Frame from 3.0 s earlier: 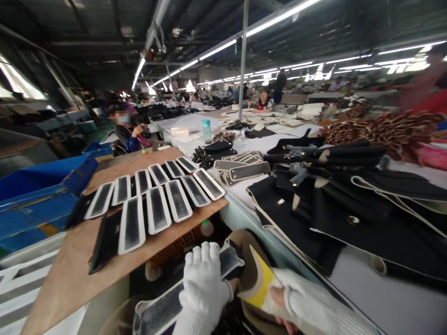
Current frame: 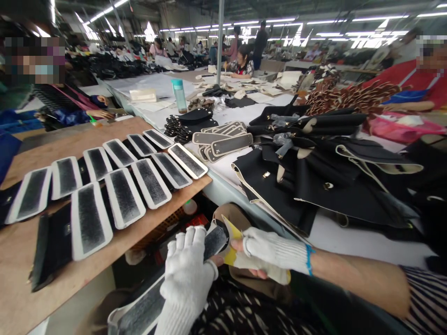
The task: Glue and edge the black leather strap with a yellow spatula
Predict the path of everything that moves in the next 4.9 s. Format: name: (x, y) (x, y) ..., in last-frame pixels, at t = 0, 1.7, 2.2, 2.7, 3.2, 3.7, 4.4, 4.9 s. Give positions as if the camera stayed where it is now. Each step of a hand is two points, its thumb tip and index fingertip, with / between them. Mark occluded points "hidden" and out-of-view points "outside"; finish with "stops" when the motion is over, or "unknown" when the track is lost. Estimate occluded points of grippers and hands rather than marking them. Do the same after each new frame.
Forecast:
yellow spatula: (239, 248) (255, 232) (247, 236) (230, 240) (244, 225) (240, 220) (213, 215) (214, 216)
right hand: (231, 242)/(249, 269) (260, 241)/(264, 243) (252, 237)/(255, 239) (252, 231)/(254, 235) (253, 228)/(259, 226) (245, 222)/(257, 225) (199, 205)/(213, 201) unknown

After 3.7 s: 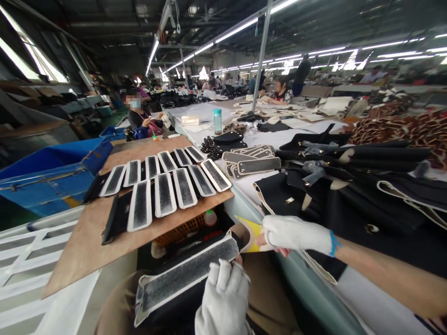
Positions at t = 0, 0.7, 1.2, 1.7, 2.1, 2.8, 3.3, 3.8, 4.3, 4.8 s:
yellow spatula: (254, 236) (230, 226) (230, 228) (231, 230) (232, 232) (235, 243) (242, 232) (236, 232) (233, 232) (233, 234)
left hand: (229, 294)/(244, 274) (221, 275)/(224, 250) (216, 266)/(219, 244) (232, 281)/(217, 239) (232, 277)/(217, 239) (233, 278)/(220, 240) (230, 291)/(223, 246) (237, 274)/(234, 244) (231, 277)/(234, 245) (229, 276)/(236, 246)
right hand: (258, 239)/(271, 247) (219, 213)/(232, 214) unknown

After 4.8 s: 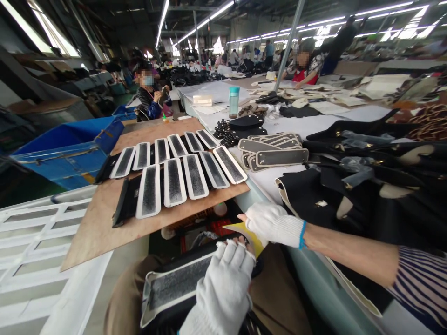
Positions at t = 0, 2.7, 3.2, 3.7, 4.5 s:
black leather piece with white-edged strip: (198, 279) (209, 274) (209, 275) (197, 290) (197, 292)
yellow spatula: (248, 234) (165, 266) (173, 266) (185, 268) (188, 267)
left hand: (243, 282)/(251, 249) (160, 289)/(151, 309) (154, 290)/(142, 306) (136, 301)/(156, 270) (140, 288)/(157, 272)
right hand: (240, 215)/(254, 220) (129, 269)/(147, 251) (131, 265)/(157, 245) (156, 250)/(175, 241) (197, 272)/(196, 264)

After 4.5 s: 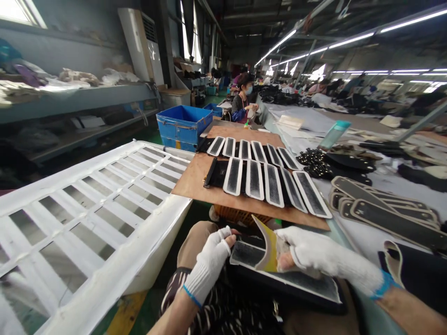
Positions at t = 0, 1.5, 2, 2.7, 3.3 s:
black leather piece with white-edged strip: (283, 273) (277, 268) stops
yellow spatula: (270, 249) (251, 230) (262, 231) (250, 230) (260, 233)
right hand: (283, 259)/(276, 253) (259, 237)/(260, 246) (269, 242)/(266, 238) (259, 240)/(258, 237) (265, 241)/(258, 228)

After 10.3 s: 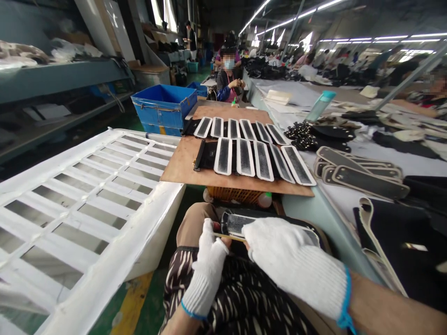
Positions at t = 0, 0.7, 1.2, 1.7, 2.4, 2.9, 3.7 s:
yellow spatula: (234, 237) (258, 241) (249, 236) (248, 240) (239, 208) (231, 208) (252, 207)
left hand: (229, 237)/(220, 229) (228, 238)/(222, 227) (230, 235)/(222, 229) (233, 221)/(224, 219) (225, 215)/(226, 211) (227, 216)/(228, 214) (232, 210)/(235, 210)
right hand: (257, 240)/(256, 242) (257, 244)/(257, 244) (254, 241)/(257, 243) (256, 245)/(253, 247) (247, 214)/(251, 216) (246, 210)/(249, 212) (252, 214)/(255, 213)

